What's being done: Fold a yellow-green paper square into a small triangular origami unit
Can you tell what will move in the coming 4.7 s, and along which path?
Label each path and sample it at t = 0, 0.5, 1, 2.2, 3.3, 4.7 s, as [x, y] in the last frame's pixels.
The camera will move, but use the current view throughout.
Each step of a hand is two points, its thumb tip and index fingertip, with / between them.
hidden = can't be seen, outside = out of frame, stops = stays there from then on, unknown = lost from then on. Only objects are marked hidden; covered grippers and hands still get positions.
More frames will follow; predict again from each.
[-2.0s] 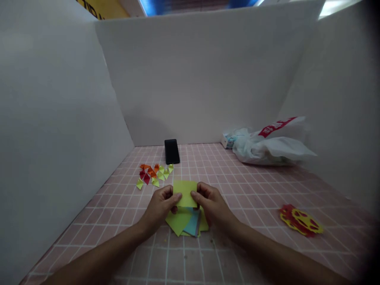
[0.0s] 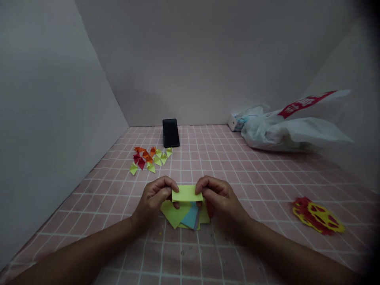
left hand: [172, 188]/[176, 191] [180, 188]/[177, 185] [182, 193]/[186, 186] [181, 186]/[177, 193] [184, 191]/[178, 197] [192, 199]/[181, 205]
right hand: [200, 193]/[198, 193] [199, 192]/[198, 194] [199, 191]/[200, 188] [190, 190]/[193, 192] [190, 192]/[197, 198] [187, 195]/[195, 201]

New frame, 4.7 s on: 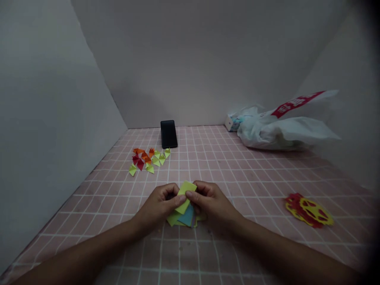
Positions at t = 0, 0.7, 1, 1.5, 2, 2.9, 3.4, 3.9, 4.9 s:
yellow-green origami paper: [185, 196] [185, 194] [177, 193] [185, 179] [180, 178] [181, 180] [180, 185] stops
left hand: [189, 197]/[179, 203] [188, 187]/[182, 202] [181, 181]/[171, 197] [187, 173]/[181, 186] [176, 167]/[172, 177] [180, 176]/[174, 184] [183, 180]/[179, 186] [179, 178]/[177, 176] [177, 181]/[177, 183]
right hand: [184, 193]/[192, 199] [185, 190]/[188, 203] [180, 192]/[188, 209] [184, 173]/[190, 183] [179, 173]/[186, 178] [184, 174]/[190, 177] [184, 178]/[187, 175] [184, 179]/[184, 177] [189, 180]/[188, 179]

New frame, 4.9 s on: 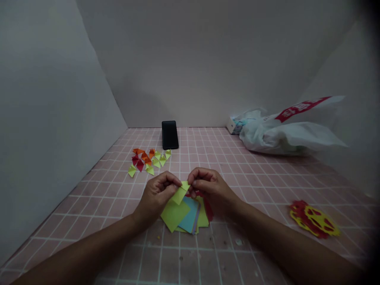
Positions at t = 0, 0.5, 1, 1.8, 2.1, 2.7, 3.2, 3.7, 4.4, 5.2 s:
yellow-green origami paper: [180, 192] [181, 193] [182, 193] [181, 190] [181, 189] [182, 193] [184, 194] [187, 188] [185, 189] [184, 190]
left hand: [179, 186]/[179, 187] [177, 187]/[179, 189] [182, 182]/[179, 191] [182, 180]/[177, 187] [183, 181]/[178, 187] [185, 182]/[178, 189] [185, 184]/[180, 191] [181, 184]/[184, 177] [184, 185]/[181, 183] [181, 180]/[180, 179]
right hand: [191, 185]/[190, 184] [192, 186]/[190, 185] [192, 186]/[191, 184] [192, 175]/[192, 175] [192, 170]/[190, 183] [188, 175]/[198, 188] [183, 187]/[189, 192] [188, 179]/[194, 188] [185, 183]/[187, 185] [188, 185]/[189, 186]

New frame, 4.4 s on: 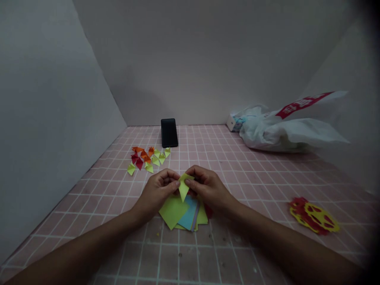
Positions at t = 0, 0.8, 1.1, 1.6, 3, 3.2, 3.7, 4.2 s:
left hand: [183, 182]/[180, 181] [179, 177]/[178, 176] [180, 178]/[177, 175] [182, 182]/[177, 175] [180, 181]/[176, 187] [181, 181]/[178, 187] [178, 176]/[176, 184] [181, 178]/[178, 187]

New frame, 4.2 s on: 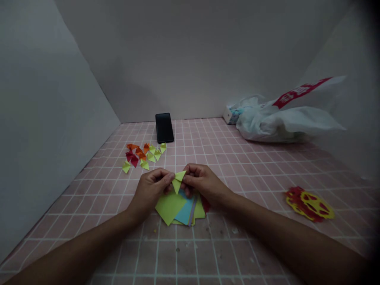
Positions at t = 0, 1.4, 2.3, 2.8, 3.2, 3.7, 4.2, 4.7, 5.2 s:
left hand: [176, 174]/[173, 183] [176, 177]/[172, 184] [177, 175]/[174, 172] [174, 174]/[170, 169] [174, 173]/[171, 167] [174, 173]/[169, 168] [174, 175]/[170, 170] [173, 175]/[170, 173] [177, 175]/[175, 173]
right hand: [179, 180]/[184, 180] [181, 177]/[184, 177] [185, 178]/[182, 181] [182, 181]/[182, 186] [182, 182]/[182, 186] [180, 181]/[180, 183] [177, 180]/[181, 185] [176, 181]/[181, 187] [180, 185]/[183, 189]

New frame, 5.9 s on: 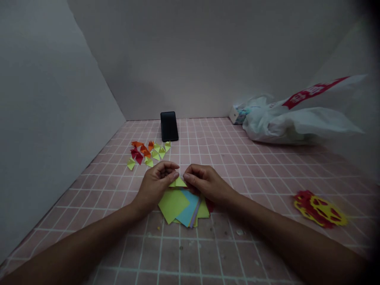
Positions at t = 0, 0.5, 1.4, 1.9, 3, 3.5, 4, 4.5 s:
left hand: [181, 173]/[179, 169] [177, 171]/[177, 171] [176, 170]/[173, 176] [178, 172]/[176, 178] [179, 170]/[176, 177] [178, 174]/[177, 178] [181, 174]/[178, 181] [183, 176]/[179, 182]
right hand: [183, 177]/[187, 184] [184, 181]/[185, 177] [187, 178]/[182, 177] [188, 177]/[182, 181] unknown

